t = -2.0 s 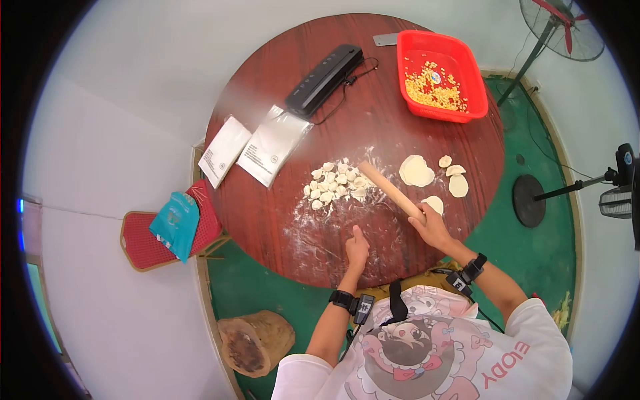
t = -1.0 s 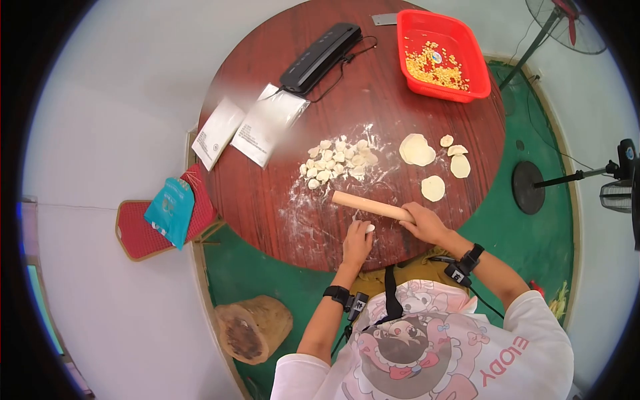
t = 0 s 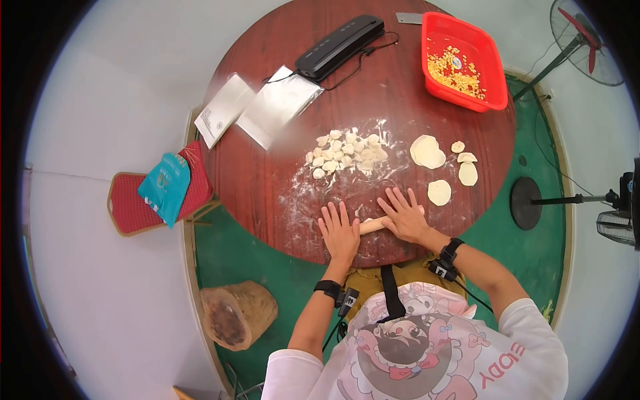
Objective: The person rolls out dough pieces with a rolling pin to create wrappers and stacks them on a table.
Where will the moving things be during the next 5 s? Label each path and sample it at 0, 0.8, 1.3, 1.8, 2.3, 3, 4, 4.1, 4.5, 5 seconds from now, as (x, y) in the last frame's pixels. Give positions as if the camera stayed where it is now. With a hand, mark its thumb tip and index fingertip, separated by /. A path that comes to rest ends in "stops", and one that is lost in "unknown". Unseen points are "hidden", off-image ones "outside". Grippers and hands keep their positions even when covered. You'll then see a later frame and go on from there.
wooden rolling pin: (376, 224) (376, 215) (380, 224) (379, 220) (373, 210) (380, 226) (386, 231) (390, 236) (399, 243) (401, 241)
left hand: (356, 220)/(341, 204) (353, 211)/(338, 193) (360, 230)/(347, 212) (358, 222)/(346, 204) (349, 205)/(338, 186) (362, 233)/(349, 214) (367, 214)/(363, 208) (369, 213)/(365, 210) (369, 217)/(368, 215) (361, 216)/(358, 216)
right hand: (384, 223)/(381, 199) (380, 206)/(374, 182) (385, 226)/(381, 200) (381, 216)/(375, 193) (373, 196)/(368, 174) (384, 230)/(382, 204) (392, 238)/(393, 223) (397, 242)/(398, 226) (408, 249)/(411, 234) (411, 248)/(413, 233)

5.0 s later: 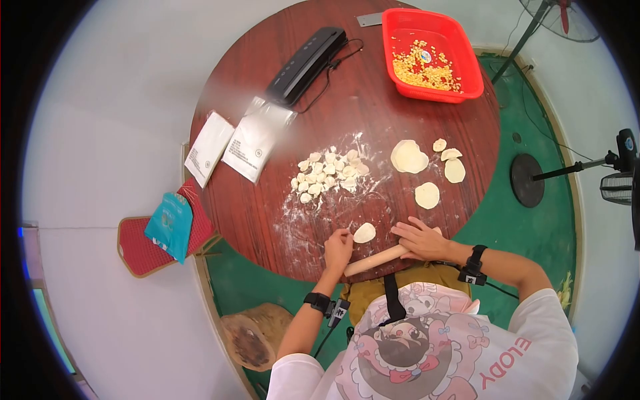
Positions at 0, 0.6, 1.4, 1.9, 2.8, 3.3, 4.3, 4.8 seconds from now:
wooden rolling pin: (393, 252) (376, 236) (375, 232) (366, 219) (391, 251) (403, 252) (370, 224) (374, 238)
left hand: (351, 234)/(349, 233) (357, 241)/(338, 227) (357, 241)/(342, 224) (345, 224)/(326, 211) (363, 226)/(361, 221) (368, 232)/(367, 228) (340, 224)/(327, 209) (347, 249)/(335, 231)
right hand: (404, 257)/(405, 242) (380, 234)/(376, 209) (377, 225)/(369, 202) (358, 195)/(346, 174) (406, 250)/(402, 239) (424, 254)/(425, 240) (378, 231)/(379, 211) (384, 257)/(377, 226)

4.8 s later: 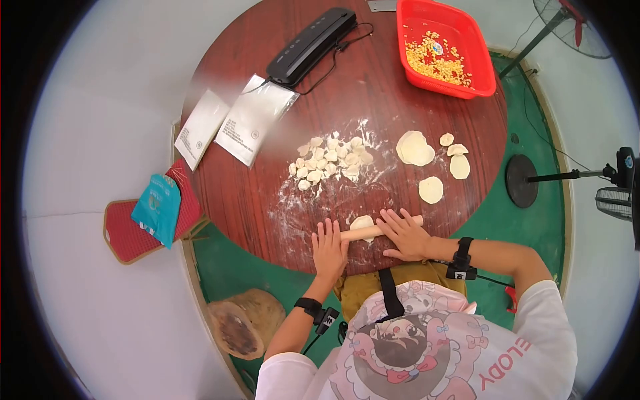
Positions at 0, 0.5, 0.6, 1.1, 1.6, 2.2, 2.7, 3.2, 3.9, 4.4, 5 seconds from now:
wooden rolling pin: (375, 231) (378, 237) (377, 235) (371, 220) (378, 233) (411, 248) (411, 245) (372, 220) (370, 214) (371, 223) (373, 225)
right hand: (385, 251)/(379, 219) (382, 252)/(376, 222) (381, 249)/(374, 220) (368, 218)/(361, 189) (392, 233)/(387, 225) (427, 247)/(424, 238) (428, 246)/(423, 235) (385, 222)/(382, 212) unknown

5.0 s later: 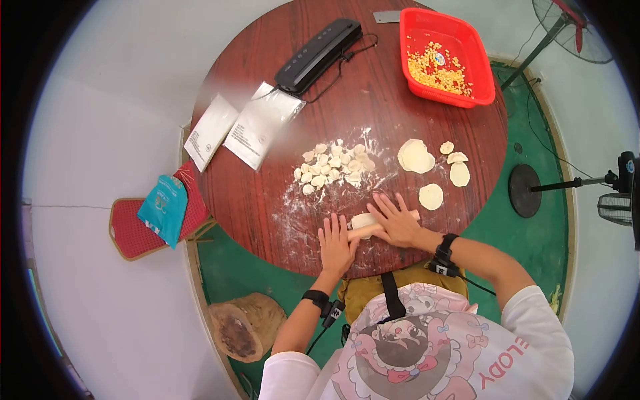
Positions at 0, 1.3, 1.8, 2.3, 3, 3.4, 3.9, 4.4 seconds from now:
wooden rolling pin: (373, 229) (410, 246) (409, 245) (382, 239) (372, 229) (370, 227) (365, 220) (366, 220)
left hand: (357, 238)/(342, 217) (366, 224)/(363, 226) (348, 234)/(344, 234) (345, 235)/(333, 223) (343, 229)/(328, 212) (341, 227)/(324, 213) (331, 219)/(311, 208) (330, 219)/(311, 208)
right hand: (376, 232)/(372, 204) (422, 250)/(421, 241) (421, 249)/(419, 239) (392, 243)/(389, 232) (368, 217)/(361, 193) (364, 213)/(354, 190) (355, 199)/(344, 178) (357, 201)/(345, 180)

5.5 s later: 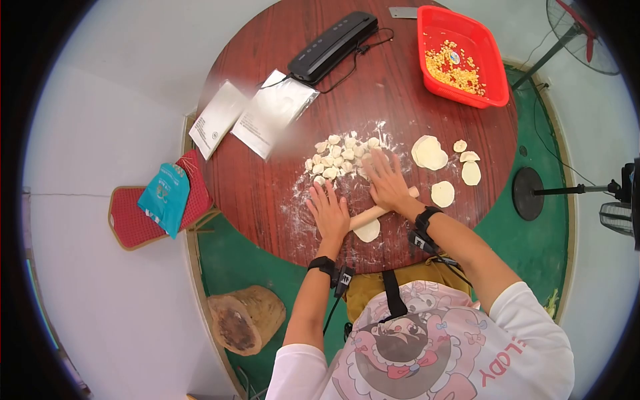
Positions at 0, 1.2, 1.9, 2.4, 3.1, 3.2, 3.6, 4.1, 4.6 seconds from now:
wooden rolling pin: (376, 211) (382, 222) (378, 212) (386, 229) (385, 227) (386, 229) (387, 233) (386, 233) (378, 220)
left hand: (342, 198)/(326, 181) (357, 220)/(343, 202) (349, 203)/(335, 183) (366, 234)/(355, 213) (367, 229)/(346, 209) (371, 235)/(350, 214) (350, 228)/(326, 214) (356, 231)/(335, 214) (343, 208)/(326, 191)
right hand: (373, 185)/(366, 159) (379, 210)/(375, 184) (372, 189)/(364, 165) unknown

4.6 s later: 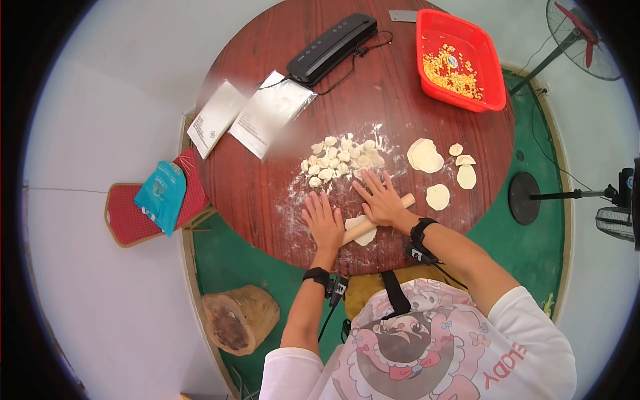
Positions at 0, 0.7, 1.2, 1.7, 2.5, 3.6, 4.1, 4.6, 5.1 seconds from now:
wooden rolling pin: (373, 222) (374, 219) (371, 214) (376, 226) (378, 227) (375, 225) (378, 226) (412, 159) (398, 163)
left hand: (338, 209)/(321, 192) (348, 213)/(330, 196) (340, 201)/(321, 185) (356, 225)/(340, 207) (358, 229)/(340, 211) (352, 229)/(336, 212) (314, 227)/(313, 221) (353, 225)/(347, 216) (359, 227)/(356, 224)
right hand: (364, 204)/(357, 182) (368, 206)/(360, 184) (365, 193)/(358, 169) (370, 220)/(365, 195) (373, 222)/(365, 198) (372, 230)/(366, 202) (382, 229)/(377, 220) (406, 158)/(418, 154) (394, 165)/(405, 159)

